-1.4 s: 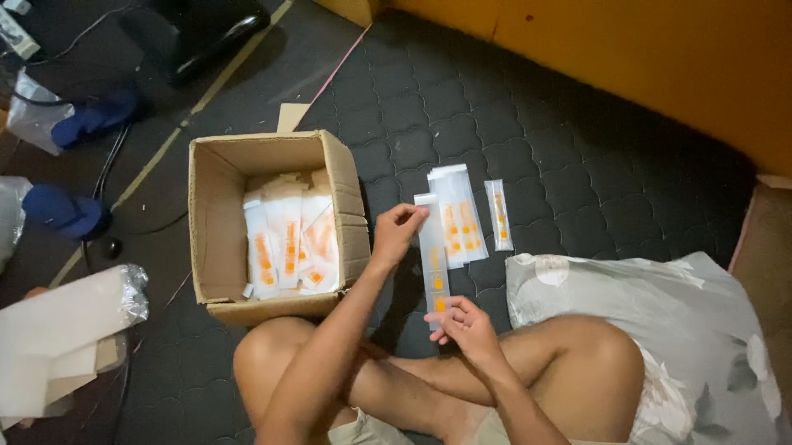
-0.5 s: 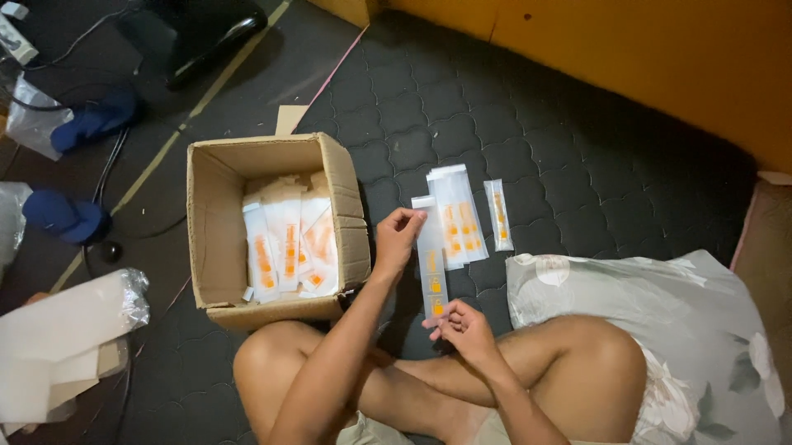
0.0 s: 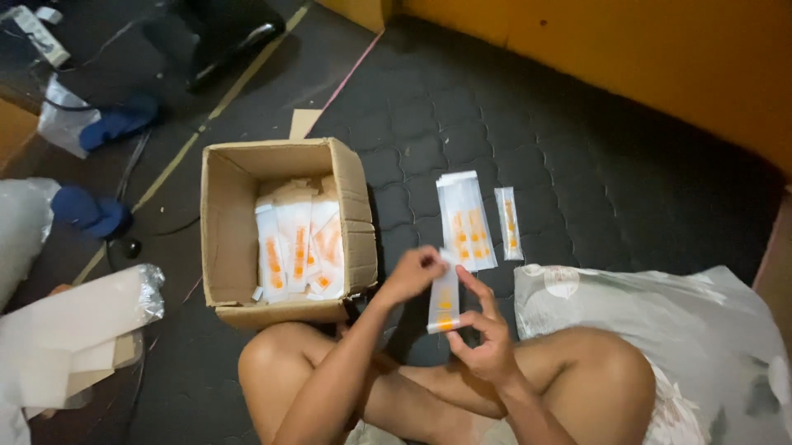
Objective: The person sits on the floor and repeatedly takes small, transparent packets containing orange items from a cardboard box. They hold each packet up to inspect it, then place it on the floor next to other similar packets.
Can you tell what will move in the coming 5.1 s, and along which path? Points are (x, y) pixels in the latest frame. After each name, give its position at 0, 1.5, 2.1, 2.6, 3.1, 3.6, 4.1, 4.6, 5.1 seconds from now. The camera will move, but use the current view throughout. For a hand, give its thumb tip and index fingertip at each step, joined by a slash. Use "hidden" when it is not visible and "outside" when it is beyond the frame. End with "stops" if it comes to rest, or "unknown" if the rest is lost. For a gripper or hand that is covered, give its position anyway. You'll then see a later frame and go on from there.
clear packet with orange print: (444, 297) (436, 284) (443, 278) (472, 280) (455, 295) (446, 262) (454, 255) stops
left hand: (445, 265)/(439, 270) (430, 229)/(432, 231) (419, 223)/(420, 226) (411, 259)/(411, 258) (391, 297)/(391, 297) (377, 270)/(377, 268) (393, 261)/(396, 268) stops
right hand: (449, 328)/(450, 331) (440, 326)/(431, 326) (452, 324)/(448, 317) (491, 286)/(488, 289) (441, 292)/(448, 295) (505, 259)/(507, 259) (500, 254)/(505, 251) stops

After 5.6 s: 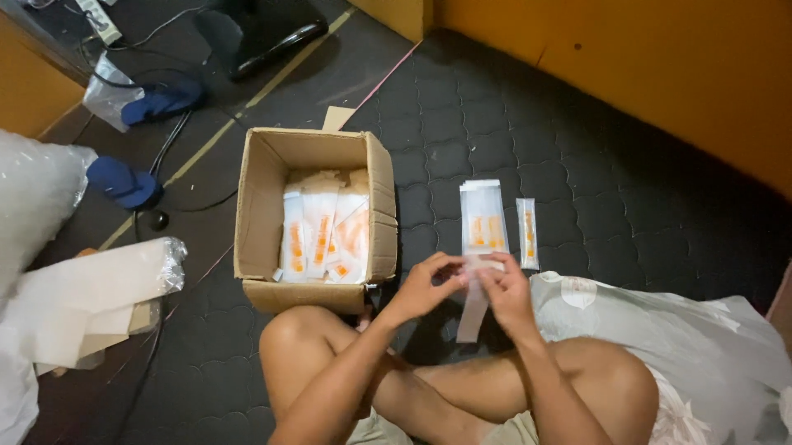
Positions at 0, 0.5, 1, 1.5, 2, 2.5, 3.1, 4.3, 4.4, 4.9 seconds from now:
clear packet with orange print: (475, 300) (450, 280) (442, 274) (440, 274) (439, 271) (468, 283) (460, 277) (459, 270) (459, 271) (484, 301)
left hand: (466, 281)/(468, 263) (445, 227)/(444, 238) (435, 222)/(435, 235) (435, 222)/(438, 232) (432, 221)/(431, 234) (417, 272)/(418, 274) (410, 278)/(410, 278) (410, 269)/(412, 271) (409, 268)/(412, 271) (445, 327)/(448, 314)
right hand: (486, 270)/(490, 252) (458, 297)/(461, 276) (450, 332)/(452, 323) (447, 332)/(450, 323) (450, 330)/(453, 324) (504, 286)/(501, 284) (495, 282)/(496, 282) (517, 279)/(513, 277) stops

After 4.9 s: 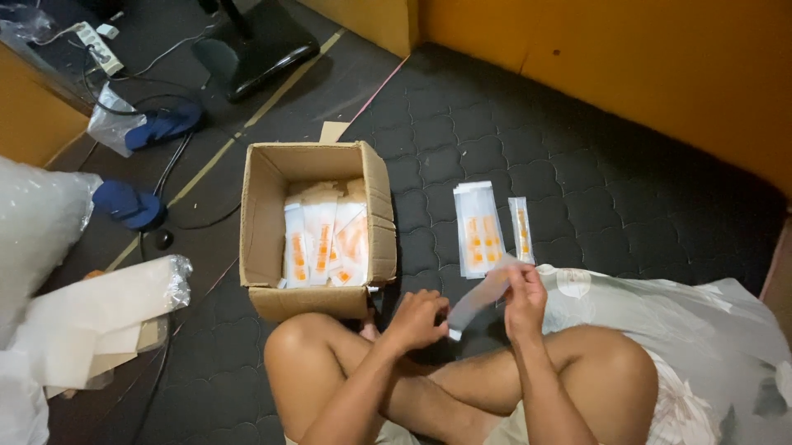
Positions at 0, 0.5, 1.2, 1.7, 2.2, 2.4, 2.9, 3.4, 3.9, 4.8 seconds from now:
clear packet with orange print: (480, 295) (457, 294) (447, 279) (445, 278) (445, 280) (458, 288) (476, 286) (443, 273) (442, 268) (461, 232)
left hand: (445, 323)/(447, 311) (450, 261)/(448, 265) (435, 222)/(437, 227) (439, 221)/(440, 226) (435, 225)/(436, 231) (439, 253)/(436, 258) (461, 285)/(468, 265) (431, 234)/(432, 239) (431, 230)/(434, 232) (454, 204)/(455, 204)
right hand: (511, 268)/(507, 268) (463, 286)/(467, 273) (457, 324)/(456, 314) (452, 322)/(450, 320) (453, 323)/(452, 321) (476, 313)/(473, 311) (531, 283)/(484, 277) (461, 311)/(448, 312) (460, 322)/(447, 323) (470, 286)/(466, 277)

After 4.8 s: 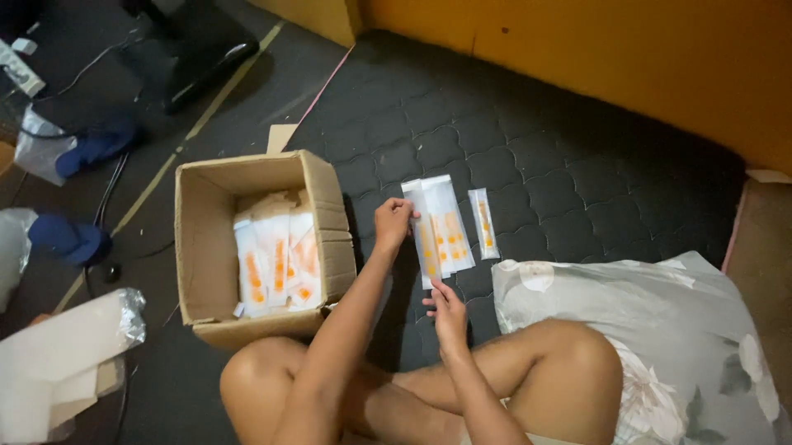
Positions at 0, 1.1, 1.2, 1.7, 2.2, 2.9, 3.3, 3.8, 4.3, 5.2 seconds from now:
clear packet with orange print: hidden hidden hidden (287, 258) (241, 241) (392, 294) (438, 305) (421, 296) (418, 290) (415, 283)
left hand: (412, 207)/(414, 207) (263, 206)/(259, 200) (253, 224)/(253, 224) (281, 273)/(283, 267) (244, 248)/(239, 228) (387, 294)/(389, 294) (399, 314)/(403, 304) (373, 299)/(374, 295) (367, 293)/(365, 287) (360, 279)/(359, 276)
right hand: (436, 292)/(433, 282) (284, 273)/(280, 262) (256, 274)/(253, 264) (284, 261)/(297, 254) (261, 250)/(264, 247) (444, 322)/(420, 316) (432, 307)/(433, 311) (478, 293)/(479, 289) (483, 286)/(484, 282) (479, 284)/(479, 278)

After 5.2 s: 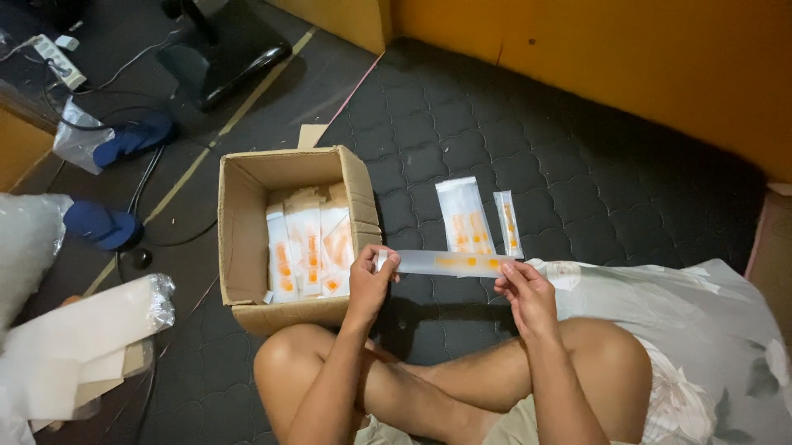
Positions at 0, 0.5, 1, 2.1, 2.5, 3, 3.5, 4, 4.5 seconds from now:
clear packet with orange print: (447, 263) (472, 305) (447, 281) (433, 284) (433, 283) (443, 267) (481, 274) (464, 262) (460, 261)
left hand: (395, 256)/(393, 254) (440, 336)/(440, 322) (437, 251)/(439, 252) (418, 225)/(420, 228) (420, 224)/(422, 227) (397, 227)/(400, 231) (437, 288)/(436, 285) (405, 269)/(401, 274) (401, 268)/(399, 269)
right hand: (508, 267)/(507, 262) (496, 261)/(495, 255) (447, 290)/(449, 276) (442, 325)/(438, 324) (441, 325)/(437, 325) (469, 302)/(471, 301) (438, 277)/(442, 280) (485, 259)/(487, 260) (493, 261)/(496, 260)

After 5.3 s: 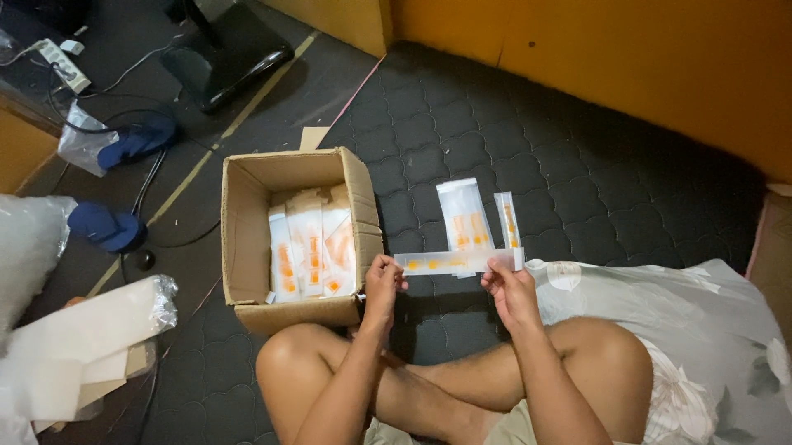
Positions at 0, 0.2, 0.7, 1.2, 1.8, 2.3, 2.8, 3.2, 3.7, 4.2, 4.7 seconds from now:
clear packet with orange print: (458, 262) (459, 261) (466, 277) (446, 287) (435, 268) (433, 266) (430, 270) (440, 290) (442, 281) (429, 284) (431, 293)
left hand: (400, 265)/(398, 267) (400, 267)/(399, 269) (429, 276)/(441, 260) (438, 256)/(438, 260) (422, 223)/(424, 229) (419, 223)/(420, 224) (419, 225)/(419, 227) (429, 265)/(429, 269) (424, 258)/(427, 241) (425, 243)/(423, 245) (422, 240)/(421, 248)
right hand: (491, 261)/(495, 261) (491, 261)/(496, 259) (465, 272)/(469, 266) (448, 284)/(447, 280) (447, 321)/(445, 316) (448, 327)/(447, 311) (445, 333)/(443, 320) (452, 322)/(453, 312) (471, 255)/(444, 255) (434, 286)/(427, 282) (446, 331)/(437, 331)

